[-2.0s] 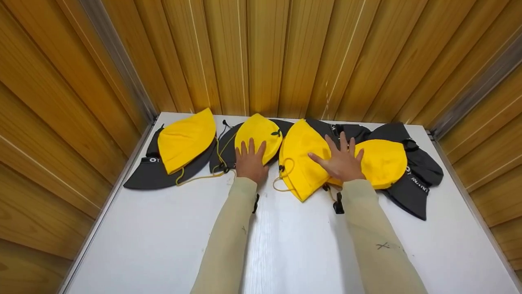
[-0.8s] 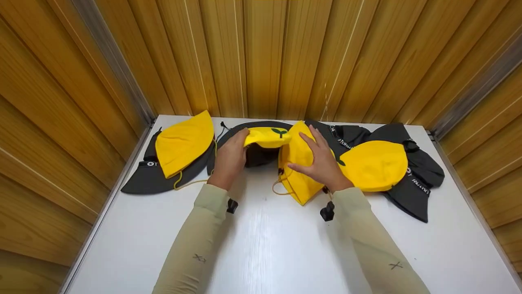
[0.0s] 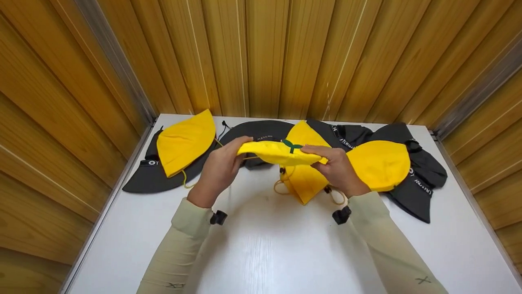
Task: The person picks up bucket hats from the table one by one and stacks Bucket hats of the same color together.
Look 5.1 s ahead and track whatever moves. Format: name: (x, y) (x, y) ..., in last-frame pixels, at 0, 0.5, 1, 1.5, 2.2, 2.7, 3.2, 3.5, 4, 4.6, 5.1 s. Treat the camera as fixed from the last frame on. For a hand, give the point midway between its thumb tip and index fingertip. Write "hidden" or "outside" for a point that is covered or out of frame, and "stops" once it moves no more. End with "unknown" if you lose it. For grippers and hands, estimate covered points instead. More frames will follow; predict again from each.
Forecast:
yellow bucket hat: (279, 153) (266, 151) (256, 149) (232, 143) (226, 190) (227, 208) stops
left hand: (254, 149) (237, 153) (217, 156) (191, 147) (191, 188) (195, 203) (197, 209) (197, 210) (199, 209) (246, 208) (248, 214)
right hand: (308, 157) (307, 151) (306, 149) (290, 152) (273, 194) (268, 206) (267, 209) (266, 210) (267, 211) (287, 199) (314, 187)

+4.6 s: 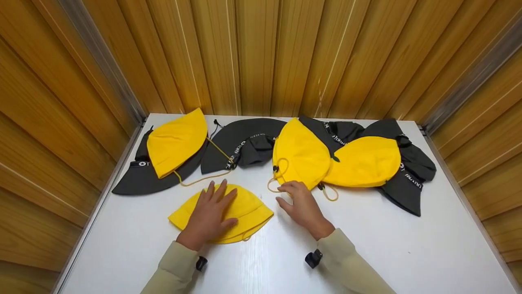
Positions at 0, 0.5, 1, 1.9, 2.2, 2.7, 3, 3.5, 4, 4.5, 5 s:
yellow bucket hat: (365, 162) (365, 162) (365, 162) (367, 160) (368, 159) (371, 150) (364, 142) (361, 144) (351, 159) (330, 183) (327, 179)
right hand: (281, 197) (308, 184) (332, 179) (344, 177) (351, 174) (369, 155) (379, 147) (382, 143) (370, 162) (353, 197) (363, 181)

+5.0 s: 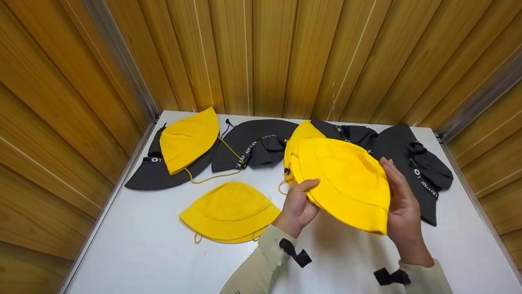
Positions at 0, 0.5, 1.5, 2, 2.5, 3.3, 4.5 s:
yellow bucket hat: (343, 183) (335, 175) (347, 169) (334, 169) (321, 168) (269, 141) (226, 200)
left hand: (324, 174) (318, 172) (312, 199) (275, 160) (274, 160) (216, 132) (182, 192)

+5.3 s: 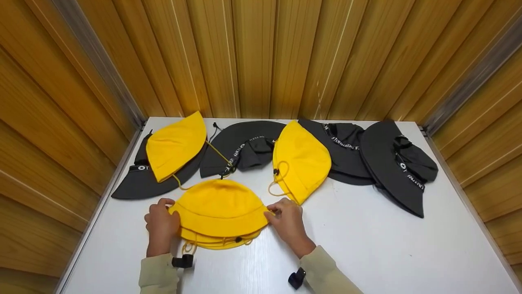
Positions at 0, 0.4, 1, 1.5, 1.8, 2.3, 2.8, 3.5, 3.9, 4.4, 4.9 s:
yellow bucket hat: (219, 209) (222, 210) (208, 212) stops
yellow bucket hat: (301, 161) (301, 161) (301, 161) (301, 161) (302, 161) (301, 161) (304, 161) (308, 163) (307, 162) (298, 175) (292, 165)
left hand: (179, 210) (199, 201) (241, 207) (243, 209) unknown
right hand: (269, 213) (270, 212) (294, 187) (325, 170) (326, 171) (324, 168) (328, 160) (334, 154) (336, 150) (326, 161) (348, 165)

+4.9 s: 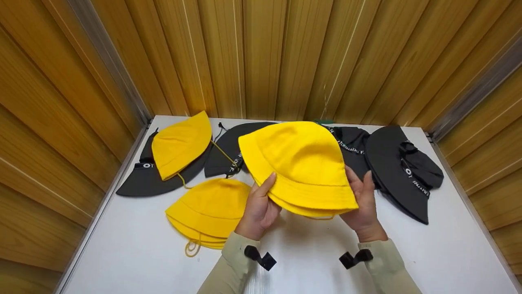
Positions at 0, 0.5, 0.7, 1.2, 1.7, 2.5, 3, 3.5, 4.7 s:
yellow bucket hat: (299, 167) (295, 167) (300, 168) (321, 171) (318, 166) (278, 147) (236, 172) (222, 196) (223, 202)
left hand: (279, 168) (282, 175) (288, 181) (268, 188) (269, 168) (231, 151) (192, 172) (178, 196) (187, 206)
right hand: (354, 169) (342, 179) (346, 178) (359, 171) (358, 168) (328, 156) (291, 180) (272, 198) (264, 199)

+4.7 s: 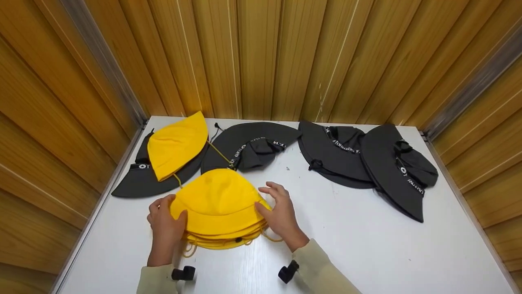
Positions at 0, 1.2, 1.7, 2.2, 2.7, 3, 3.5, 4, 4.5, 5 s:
yellow bucket hat: (177, 145) (177, 145) (177, 145) (180, 142) (181, 140) (184, 135) (190, 117) (203, 103) (227, 103) (249, 118)
left hand: (183, 206) (186, 175) (165, 159) (161, 165) (173, 154) (177, 143) (189, 120) (201, 107) (224, 107) (243, 122)
right hand: (260, 199) (226, 215) (226, 217) unknown

